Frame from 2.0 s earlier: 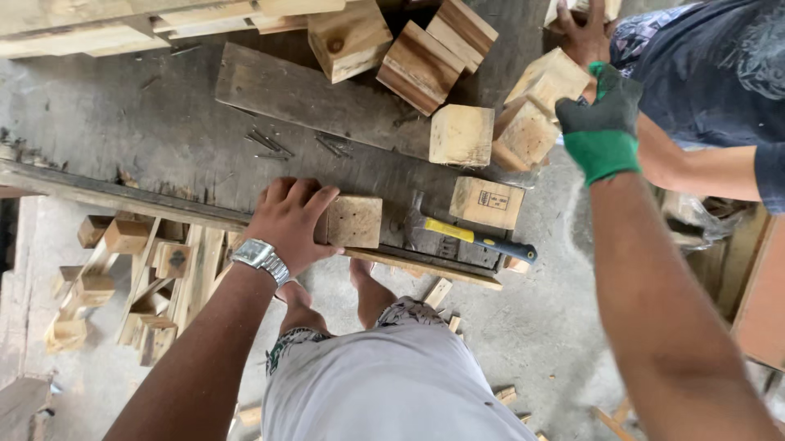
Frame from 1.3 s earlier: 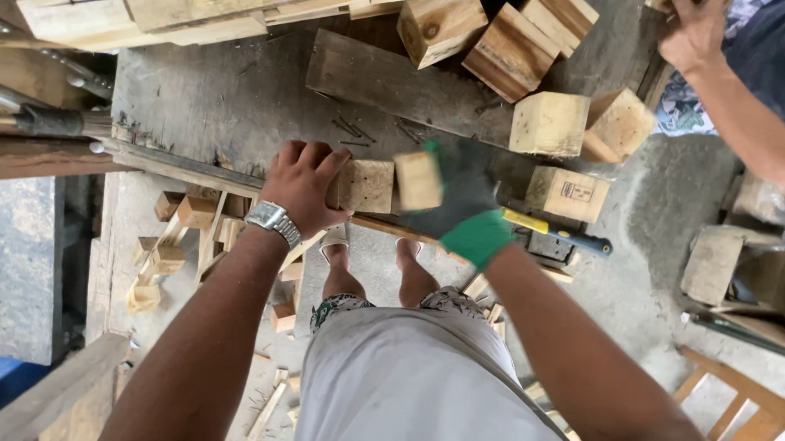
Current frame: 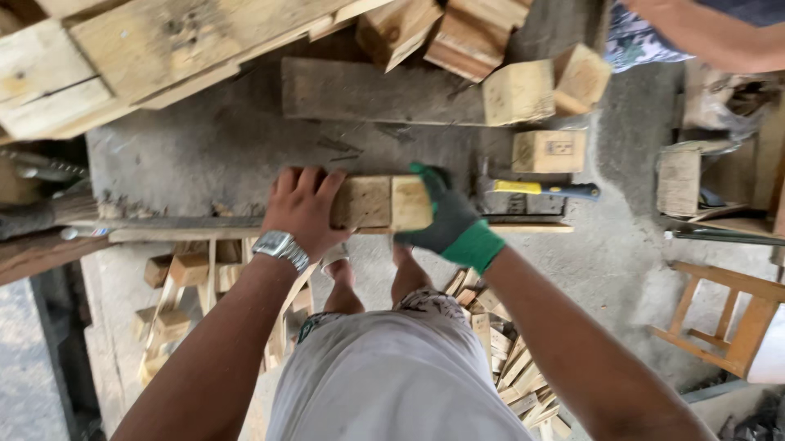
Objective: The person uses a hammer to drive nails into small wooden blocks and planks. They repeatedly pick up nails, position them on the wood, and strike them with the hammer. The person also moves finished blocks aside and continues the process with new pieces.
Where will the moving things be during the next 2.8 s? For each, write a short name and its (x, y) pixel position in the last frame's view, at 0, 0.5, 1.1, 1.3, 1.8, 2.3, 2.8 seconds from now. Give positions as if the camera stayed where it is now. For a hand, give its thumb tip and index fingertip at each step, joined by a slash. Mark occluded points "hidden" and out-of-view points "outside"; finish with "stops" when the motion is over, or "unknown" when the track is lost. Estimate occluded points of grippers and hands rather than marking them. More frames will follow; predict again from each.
pale yellow wooden block: (412, 202) (448, 77) stops
tan wooden block: (580, 78) (569, 66) (404, 205) (402, 207) (404, 201) (458, 208) (458, 208)
reddish-brown wooden block: hidden hidden (332, 211) (335, 212) (334, 209) (214, 202) (170, 187)
left hand: (343, 235)/(340, 173) (342, 244)/(332, 177) (339, 241)/(333, 174) (340, 239)/(336, 174) (339, 234)/(330, 168) (216, 224)/(206, 154) (344, 215)/(352, 168)
right hand: (407, 229)/(418, 174) (528, 89)/(550, 35) (423, 230)/(414, 176) (403, 227)/(398, 177) (410, 230)/(408, 173) (470, 221)/(481, 169) (501, 180)/(497, 168)

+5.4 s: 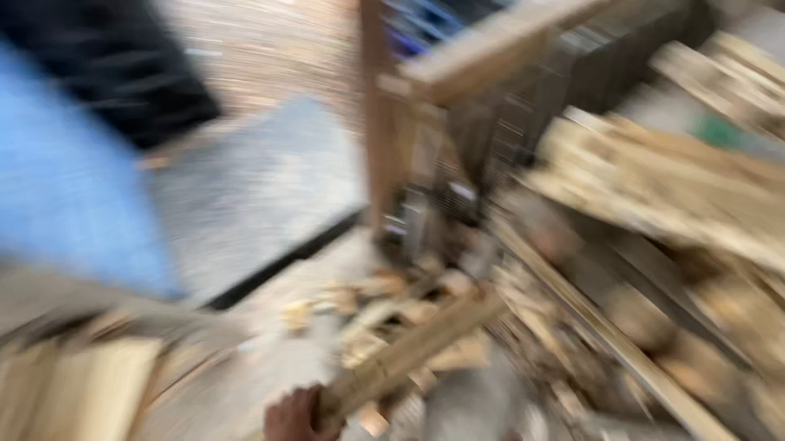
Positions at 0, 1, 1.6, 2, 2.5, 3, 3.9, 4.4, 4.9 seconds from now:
long wooden plank: (386, 365) (576, 297) (585, 318) stops
small bunch of nails: (685, 321) (685, 321) (685, 321) (687, 330) (679, 331) (671, 322) (658, 307) (669, 307) (680, 307)
left hand: (338, 421)/(320, 377) (615, 355)/(639, 307) (651, 323)/(673, 331) (649, 331)/(661, 330) (645, 342)/(657, 337) (654, 346)/(656, 343) (640, 306)/(638, 315) (648, 331)/(646, 332) (675, 345)/(676, 352)
right hand: (551, 427)/(560, 424) outside outside outside outside outside outside outside outside

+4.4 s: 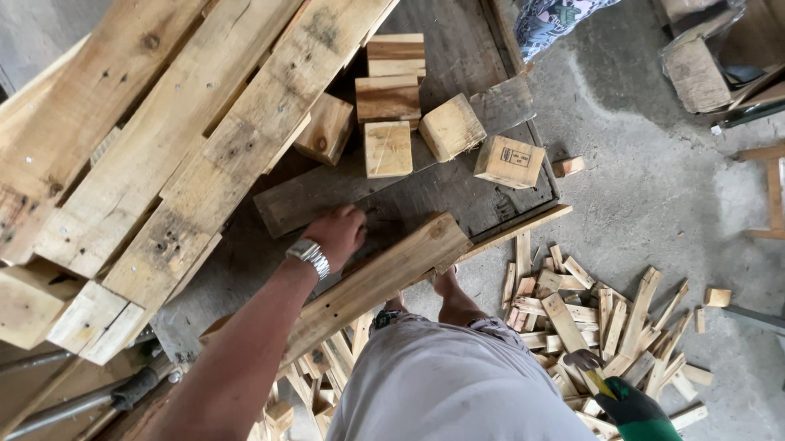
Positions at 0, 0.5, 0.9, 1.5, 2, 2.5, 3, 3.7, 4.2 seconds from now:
claw hammer with yellow and black handle: (602, 386) (597, 405) (593, 397) (537, 282) (470, 230) (493, 228) (494, 230) (517, 255) (582, 378)
long wooden plank: (325, 310) (325, 310) (325, 310) (325, 310) (317, 318) (330, 307) (339, 298) (340, 292) (341, 289)
small bunch of nails: (336, 226) (340, 224) (343, 223) hidden hidden hidden hidden hidden (442, 270)
left hand: (359, 229)/(359, 223) (381, 215)/(388, 213) (344, 206)/(353, 208) (375, 208)/(369, 204) (439, 281)/(410, 229) (455, 275)/(446, 221) (455, 278)/(453, 217) (444, 267)/(447, 214) (403, 248)/(404, 247)
right hand: (579, 384)/(587, 372) (573, 406)/(582, 390) (579, 399)/(586, 389) (520, 290)/(528, 260) (454, 261)/(437, 203) (475, 259)/(474, 196) (479, 261)/(470, 195) (498, 269)/(492, 258) (582, 388)/(572, 365)

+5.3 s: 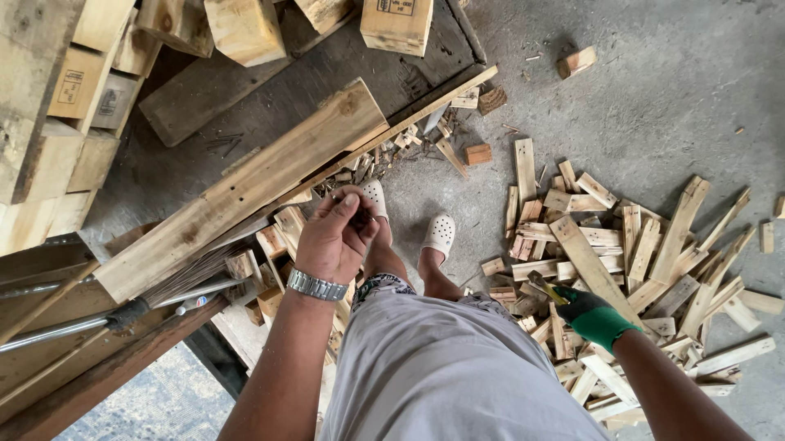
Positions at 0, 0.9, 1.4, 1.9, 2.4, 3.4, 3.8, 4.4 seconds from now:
claw hammer with yellow and black handle: (557, 298) (551, 295) (545, 279) (460, 172) (435, 135) (428, 129) (449, 136) (449, 162)
small bunch of nails: (356, 211) (374, 221) (318, 128) (338, 115) (342, 116) (347, 119) (347, 121) (356, 126)
left hand: (353, 199)/(357, 192) (372, 213)/(375, 206) (331, 123)/(331, 127) (347, 109)/(349, 111) (352, 110)/(352, 110) (355, 113)/(356, 112) (359, 114)/(361, 111) (366, 118)/(366, 115)
right hand: (552, 305)/(543, 284) (543, 301)/(539, 277) (548, 292)/(549, 280) (466, 187)/(461, 164) (435, 141)/(436, 115) (431, 137)/(434, 108) (443, 160)/(445, 130) (465, 202)/(467, 176)

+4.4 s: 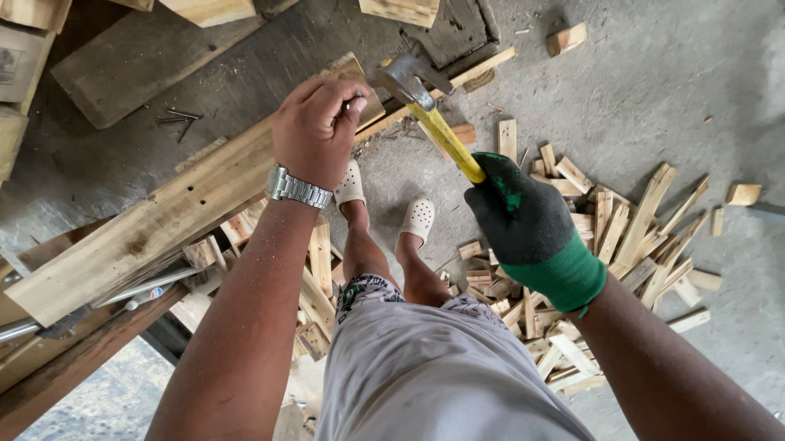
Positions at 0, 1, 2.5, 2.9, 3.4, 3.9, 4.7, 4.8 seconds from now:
claw hammer with yellow and black handle: (460, 157) (454, 154) (452, 165) (452, 162) (533, 137) (587, 202) (439, 140) (548, 155)
left hand: (359, 97)/(361, 94) (364, 101)/(362, 101) (354, 156)/(310, 83) (354, 159)/(313, 88) (356, 149)/(314, 82) (356, 149)/(317, 85) (361, 143)/(323, 76) (361, 149)/(325, 86)
right hand: (477, 205)/(480, 175) (469, 203)/(478, 183) (458, 193)/(452, 203) (456, 202)/(456, 215) (502, 184)/(505, 173) (485, 191)/(490, 174) (475, 184)/(479, 170) (505, 192)/(492, 174)

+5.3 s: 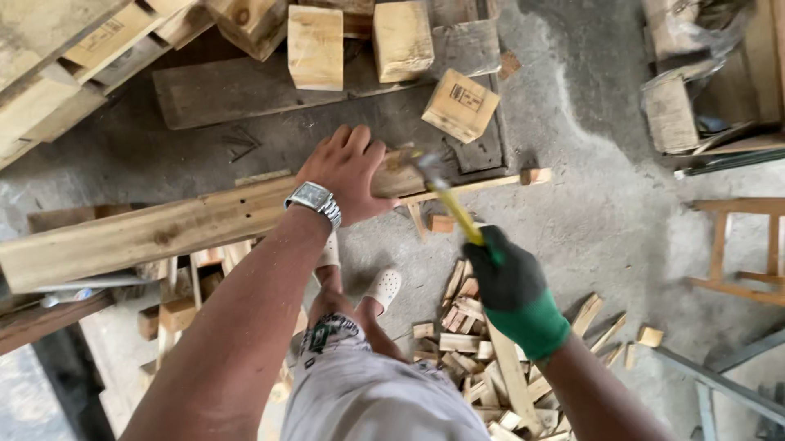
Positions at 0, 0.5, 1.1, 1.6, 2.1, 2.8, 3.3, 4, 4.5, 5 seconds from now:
claw hammer with yellow and black handle: (464, 220) (451, 231) (452, 229) (452, 229) (450, 233) (437, 223) (464, 231) (436, 228) (479, 223) (582, 307)
small bunch of nails: hidden (327, 121) (346, 175) (354, 169) (378, 161) (376, 171) hidden hidden hidden hidden
left hand: (390, 210)/(376, 152) (332, 123)/(344, 116) (347, 171)/(352, 163) (359, 154)/(355, 158) (380, 159)/(382, 155) (382, 169)/(380, 163) (393, 186)/(382, 157) (379, 216)/(352, 167) (383, 214)/(358, 163) (382, 222)/(358, 168)
right hand: (469, 248)/(476, 240) (451, 255)/(464, 249) (445, 257)/(455, 258) (447, 258)/(454, 258) (443, 259)/(449, 261) (443, 260)/(452, 249) (459, 261)/(467, 258) (450, 262)/(458, 252) (482, 255)/(470, 260) (500, 298)/(495, 293)

